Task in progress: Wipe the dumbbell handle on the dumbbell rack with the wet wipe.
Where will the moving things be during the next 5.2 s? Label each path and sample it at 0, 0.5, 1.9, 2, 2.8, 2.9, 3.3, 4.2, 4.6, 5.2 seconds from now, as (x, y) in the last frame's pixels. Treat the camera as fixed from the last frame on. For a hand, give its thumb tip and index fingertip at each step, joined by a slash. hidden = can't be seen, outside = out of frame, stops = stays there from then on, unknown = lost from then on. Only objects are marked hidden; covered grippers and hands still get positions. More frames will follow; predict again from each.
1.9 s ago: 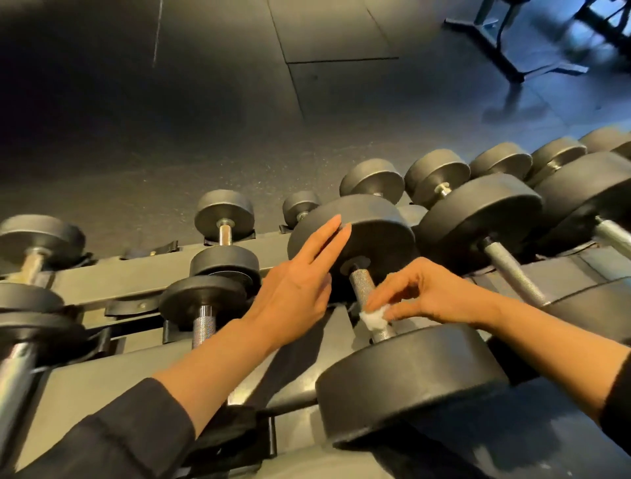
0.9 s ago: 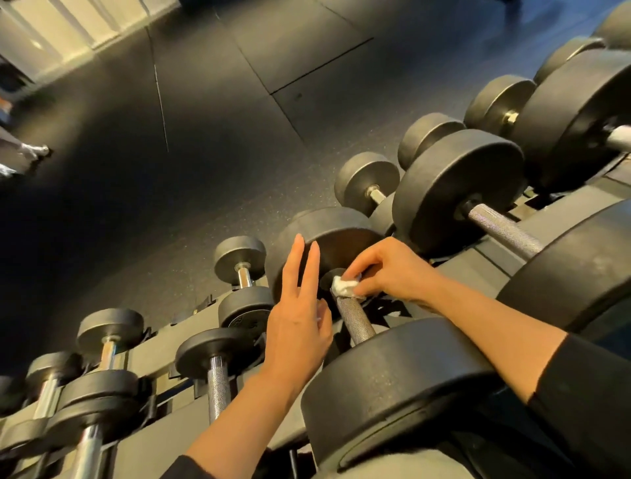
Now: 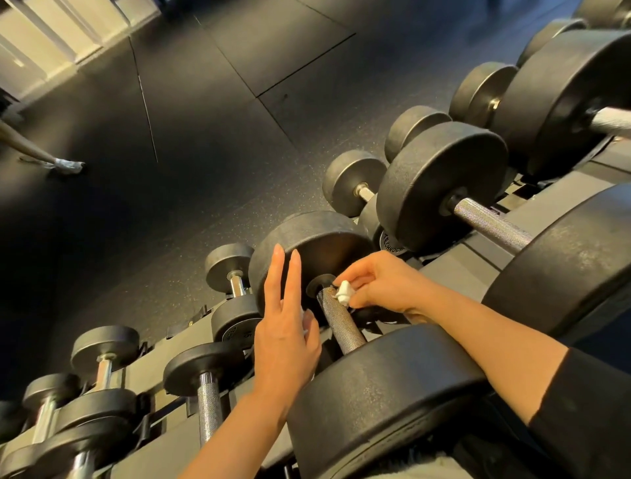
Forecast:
crumpled white wet wipe: (344, 293) (352, 312) (459, 190) (446, 204) (504, 248) (471, 219) (479, 217) (485, 197) (511, 220) (501, 200)
left hand: (315, 318)/(297, 257) (313, 317)/(297, 258) (398, 232)/(408, 171) (400, 244)/(406, 179) (404, 254)/(394, 191) (403, 256)/(395, 191) (402, 269)/(401, 201) (432, 195)/(450, 125) (446, 201)/(462, 125) (440, 198)/(455, 128)
right hand: (347, 304)/(330, 284) (360, 321)/(358, 315) (463, 186)/(453, 182) (448, 199)/(439, 192) (493, 253)/(492, 247) (472, 218)/(469, 211) (484, 213)/(474, 209) (482, 200)/(490, 195) (509, 210)/(519, 212) (516, 215)/(510, 206)

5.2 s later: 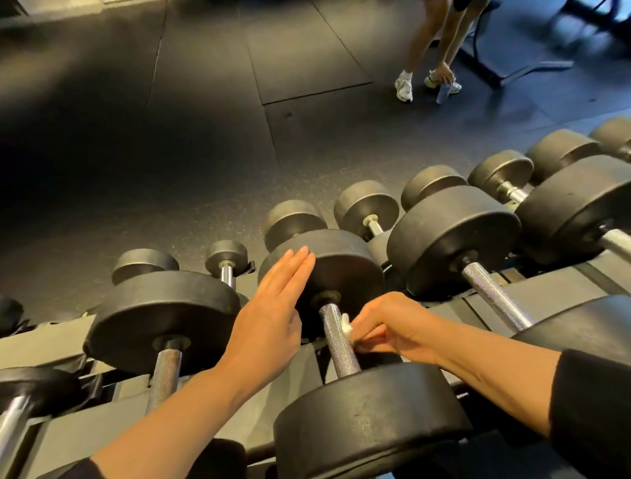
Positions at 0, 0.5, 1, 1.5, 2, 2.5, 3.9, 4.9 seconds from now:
crumpled white wet wipe: (347, 325) (344, 330) (426, 289) (476, 267) (461, 272) (483, 273) (501, 278) (529, 305)
left hand: (295, 304)/(315, 251) (292, 295)/(312, 247) (368, 276)/(399, 227) (413, 286)/(438, 225) (405, 299)/(420, 239) (404, 294)/(422, 240) (474, 271)/(499, 208) (437, 283)/(468, 222)
right hand: (355, 343)/(350, 335) (338, 349)/(338, 334) (427, 302)/(426, 294) (479, 266)/(475, 262) (468, 287)/(464, 280) (490, 284)/(487, 277) (502, 281)/(500, 278) (537, 316)/(542, 313)

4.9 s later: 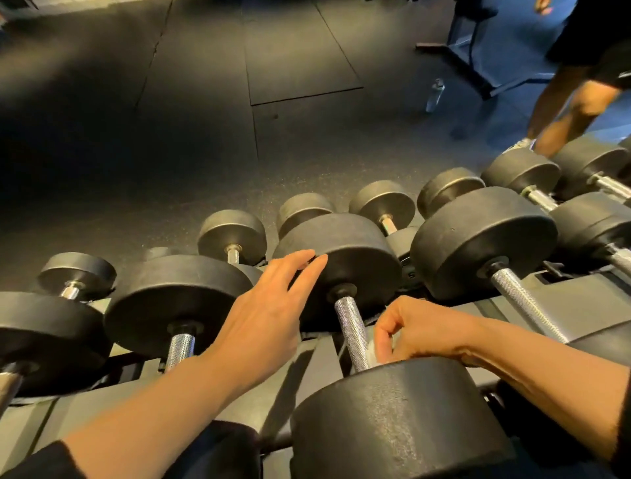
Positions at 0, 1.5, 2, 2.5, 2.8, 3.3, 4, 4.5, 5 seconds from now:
crumpled white wet wipe: (374, 354) (511, 294) (506, 269) (517, 316) (533, 323) (526, 284) (528, 267) (544, 292) (577, 302)
left hand: (289, 320)/(322, 256) (436, 293)/(467, 229) (429, 290)/(458, 230) (431, 288)/(457, 228) (432, 291)/(457, 230) (451, 285)/(491, 218) (493, 283)/(517, 211) (507, 275)/(535, 209) (529, 270)/(572, 216)
right hand: (385, 366)/(379, 365) (524, 299)/(514, 285) (512, 274)/(514, 266) (522, 310)/(519, 314) (539, 317)/(526, 310) (542, 295)/(528, 288) (526, 282)/(530, 277) (548, 310)/(550, 302) (582, 320)/(585, 315)

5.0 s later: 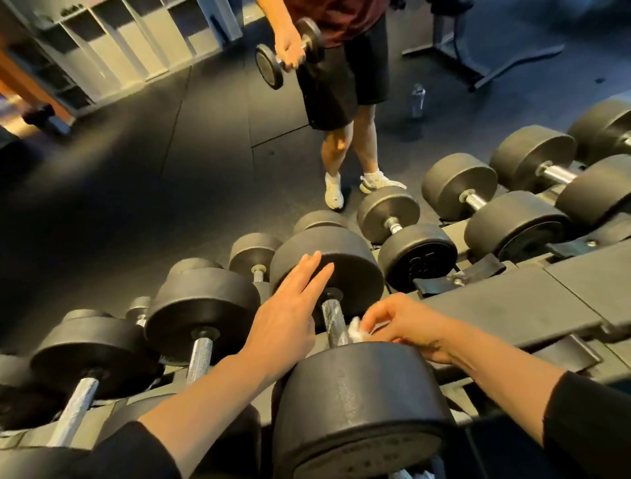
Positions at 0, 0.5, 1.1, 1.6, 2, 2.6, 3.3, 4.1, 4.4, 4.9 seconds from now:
crumpled white wet wipe: (358, 331) (477, 296) outside outside outside outside outside outside outside outside
left hand: (316, 305)/(335, 255) (419, 282)/(448, 248) outside outside outside outside outside outside outside outside
right hand: (365, 346)/(358, 343) (479, 307)/(477, 294) outside outside outside outside outside outside outside outside

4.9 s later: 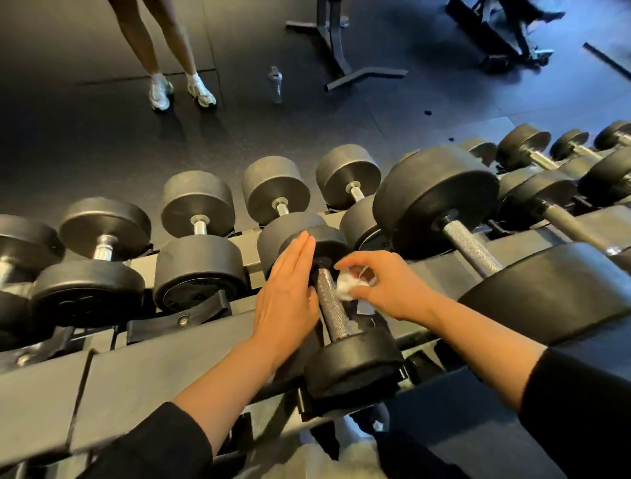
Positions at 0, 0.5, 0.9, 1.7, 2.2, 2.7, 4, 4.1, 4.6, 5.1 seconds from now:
crumpled white wet wipe: (350, 284) (336, 300) (339, 279) (344, 318) (350, 302) (385, 226) (342, 296) (354, 257) (473, 178) (478, 234)
small bluish-white wipe packet: hidden hidden hidden hidden hidden hidden hidden hidden (396, 231) (458, 223)
left hand: (311, 284)/(310, 233) (320, 292)/(318, 239) (314, 292)/(316, 242) (304, 305)/(307, 263) (312, 301)/(323, 263) (332, 271)/(339, 234) (315, 290)/(320, 255) (313, 283)/(317, 249) (405, 228)/(407, 192) (460, 218)/(460, 170)
right hand: (347, 290)/(334, 272) (346, 295)/(339, 301) (346, 287)/(340, 271) (347, 316)/(346, 314) (348, 304)/(347, 294) (389, 227)/(385, 214) (339, 295)/(346, 281) (351, 257)/(362, 240) (470, 179)/(463, 167) (473, 235)/(476, 226)

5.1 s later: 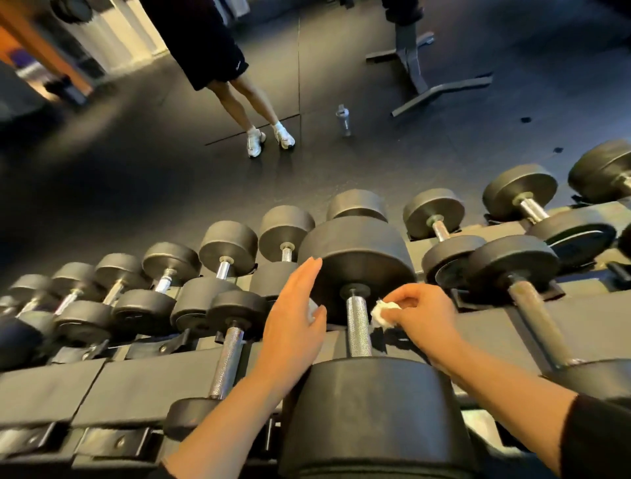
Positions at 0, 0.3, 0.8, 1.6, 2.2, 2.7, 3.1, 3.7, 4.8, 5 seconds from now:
crumpled white wet wipe: (385, 313) (378, 305) (378, 334) (369, 344) (348, 313) (354, 344) (339, 315) (338, 316) (374, 313) (380, 323)
small bluish-white wipe packet: (312, 309) (325, 311) (322, 310) (321, 309) (300, 313) (301, 325) (303, 333) hidden hidden hidden
left hand: (321, 303)/(320, 254) (339, 303)/(340, 251) (330, 309)/(346, 262) (328, 303)/(340, 257) (307, 305)/(308, 260) (304, 316)/(293, 273) (308, 328)/(288, 289) (307, 339)/(290, 298) (322, 286)/(342, 246) (325, 288)/(349, 246)
right hand: (381, 313)/(380, 305) (371, 312)/(372, 296) (371, 339)/(376, 326) (359, 339)/(352, 330) (348, 304)/(331, 297) (356, 342)/(340, 334) (351, 321)/(340, 324) (352, 323)/(338, 325) (378, 310)/(369, 308) (371, 320)/(369, 320)

